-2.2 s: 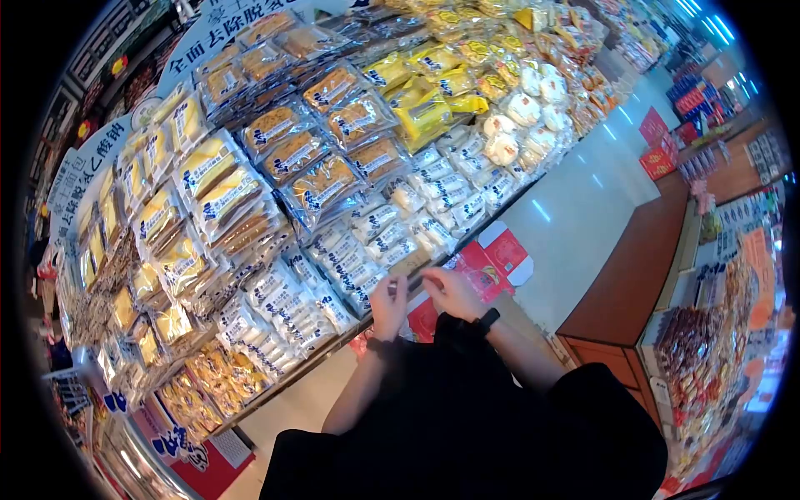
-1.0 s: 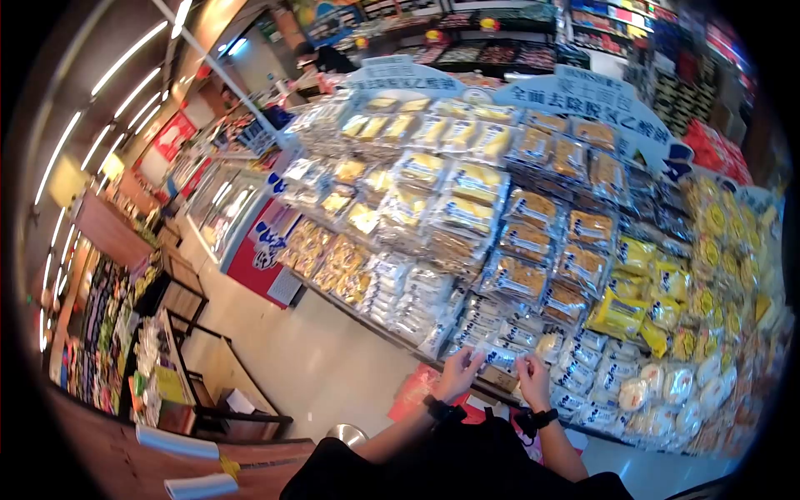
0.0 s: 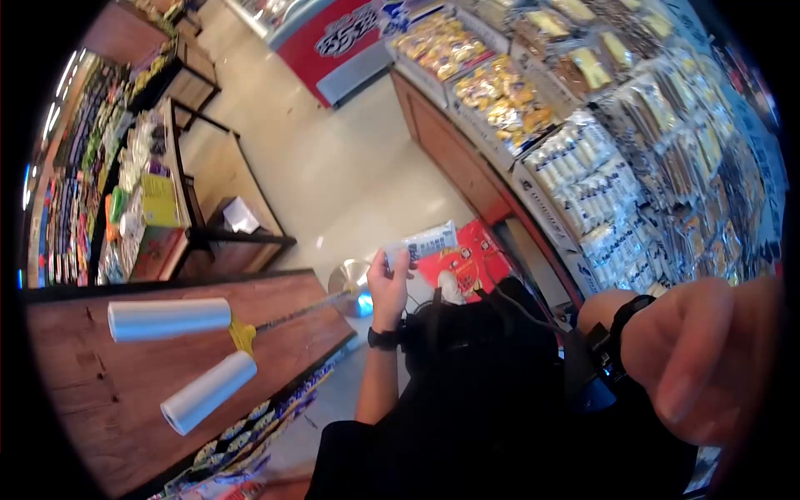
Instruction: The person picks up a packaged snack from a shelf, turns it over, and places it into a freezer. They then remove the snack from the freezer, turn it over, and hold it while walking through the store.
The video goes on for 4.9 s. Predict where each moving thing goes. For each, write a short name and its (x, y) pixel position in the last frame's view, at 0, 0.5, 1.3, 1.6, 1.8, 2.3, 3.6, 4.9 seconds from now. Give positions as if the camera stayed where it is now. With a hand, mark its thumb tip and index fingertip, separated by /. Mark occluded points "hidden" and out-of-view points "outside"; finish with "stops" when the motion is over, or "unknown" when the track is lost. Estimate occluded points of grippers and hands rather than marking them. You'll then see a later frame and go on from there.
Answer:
white snack packet with blue print: (422, 244) (362, 197) (266, 115) (237, 91) (229, 81) (217, 62) (228, 31) (290, 0)
left hand: (405, 252)/(406, 252) (335, 196)/(338, 196) (246, 106)/(250, 107) (217, 84)/(222, 85) (209, 75)/(214, 76) (201, 56)/(205, 57) (215, 29)/(218, 30) outside

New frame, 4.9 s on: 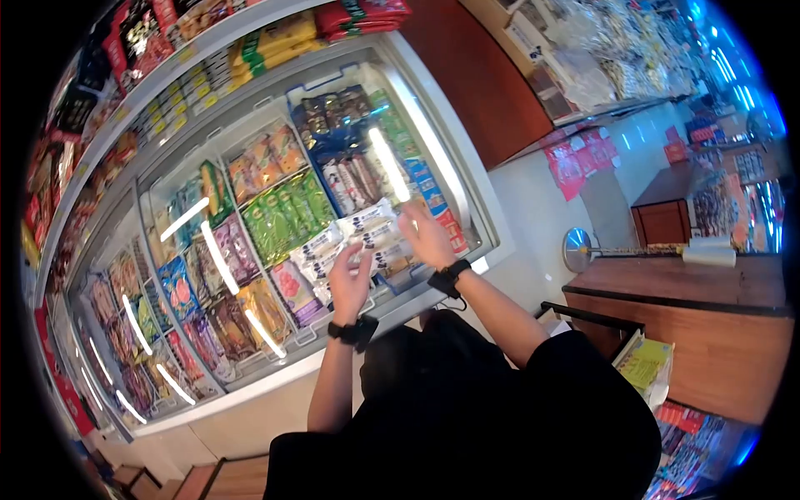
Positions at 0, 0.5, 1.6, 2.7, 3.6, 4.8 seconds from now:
left hand: (368, 253)/(361, 246) (478, 288)/(474, 289) (648, 269)/(644, 269) (754, 200)/(753, 198) (698, 130)/(698, 135) (673, 130)/(673, 130)
right hand: (403, 223)/(408, 210) (513, 296)/(504, 293) (634, 291)/(628, 291) (669, 217)/(665, 218) (672, 171)/(668, 172) (676, 149)/(674, 150)

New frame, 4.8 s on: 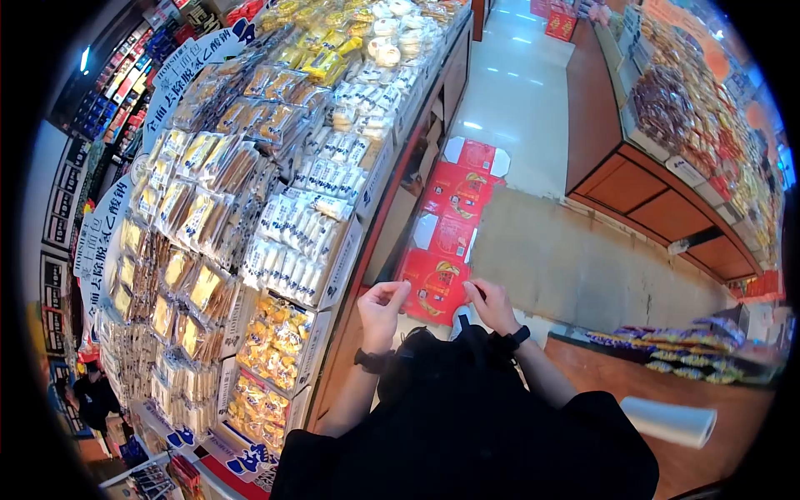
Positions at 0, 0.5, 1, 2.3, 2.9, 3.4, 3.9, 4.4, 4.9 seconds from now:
white snack packet with blue print: hidden hidden hidden (343, 134) (345, 165) (388, 333) (386, 416) outside outside
left hand: (404, 287)/(404, 288) (396, 235)/(399, 238) (377, 169)/(381, 173) (343, 133)/(339, 141) (345, 186)/(337, 190) (401, 357)/(391, 361) (408, 431)/(405, 424) outside outside
right hand: (468, 287)/(468, 286) (431, 225)/(431, 227) (386, 152)/(388, 155) (351, 130)/(343, 128) (341, 149)/(338, 159) (390, 333)/(385, 335) (386, 425)/(384, 420) outside outside

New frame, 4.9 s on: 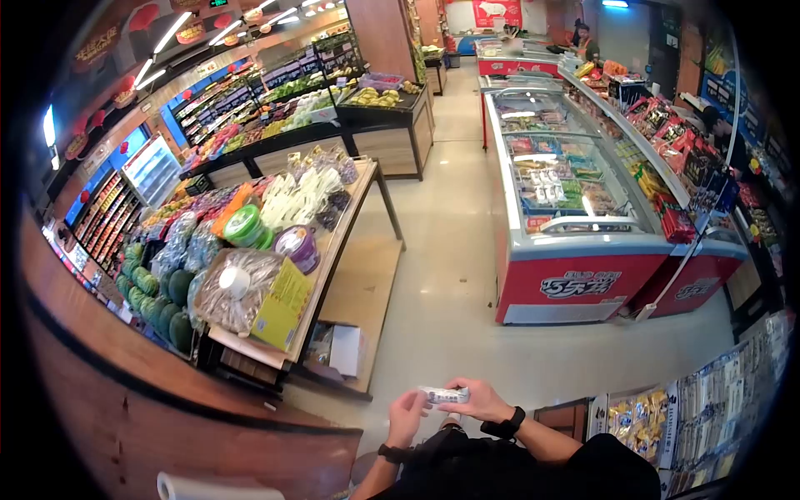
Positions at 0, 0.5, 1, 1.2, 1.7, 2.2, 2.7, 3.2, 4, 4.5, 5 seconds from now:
white snack packet with blue print: (444, 396) (465, 283) (419, 220) (411, 196) (435, 163) (470, 141) (506, 144) (535, 148) (562, 172) stops
left hand: (423, 394)/(427, 393) (447, 279)/(452, 283) (406, 221)/(409, 225) (399, 198)/(400, 200) (422, 164)/(423, 166) (463, 140)/(465, 142) (500, 137)/(500, 139) (529, 139)/(530, 143) (556, 162)/(560, 166) (554, 158)/(557, 162) (519, 169)/(517, 171)
right hand: (442, 405)/(447, 393) (457, 281)/(464, 280) (418, 213)/(422, 213) (411, 192)/(414, 194) (436, 156)/(439, 157) (468, 132)/(473, 136) (504, 138)/(509, 143) (537, 149)/(541, 154) (566, 174)/(571, 180) (562, 162)/(561, 167) (505, 188)/(505, 196)

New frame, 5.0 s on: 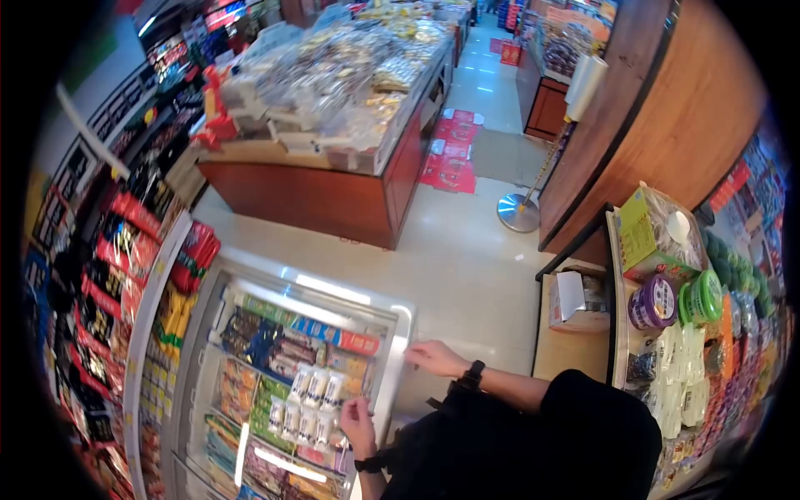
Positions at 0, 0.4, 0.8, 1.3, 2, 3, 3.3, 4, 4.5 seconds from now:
left hand: (361, 400)/(365, 401) (489, 298)/(487, 303) (518, 243)/(516, 249) (520, 160)/(519, 165) (495, 102)/(495, 107) (484, 66)/(484, 69) (476, 62)/(476, 64) (457, 51)/(457, 53) (446, 44)/(446, 46)
right hand: (407, 356)/(408, 355) (516, 283)/(508, 287) (530, 234)/(522, 238) (545, 162)/(539, 168) (514, 102)/(511, 107) (488, 62)/(486, 65) (479, 61)/(478, 65) (467, 44)/(466, 48) (454, 38)/(453, 41)

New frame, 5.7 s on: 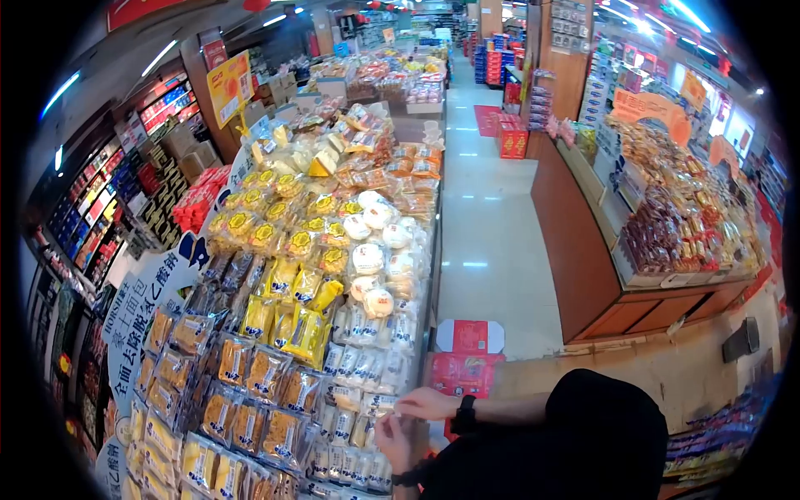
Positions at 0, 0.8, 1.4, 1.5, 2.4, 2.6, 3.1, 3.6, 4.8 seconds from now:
white snack packet with blue print: hidden (375, 437) (375, 437) (375, 437) (380, 437) (384, 447) (412, 490) outside hidden
left hand: (391, 416)/(393, 415) (371, 439)/(372, 440) (374, 445)/(367, 448) (373, 446)/(366, 449) (372, 439)/(368, 439) (375, 463)/(368, 461) outside outside unknown
right hand: (400, 408)/(400, 408) (375, 419)/(373, 417) (372, 439)/(369, 430) (371, 438)/(369, 428) (376, 428)/(368, 421) (377, 428)/(367, 421) (405, 491)/(405, 489) outside unknown

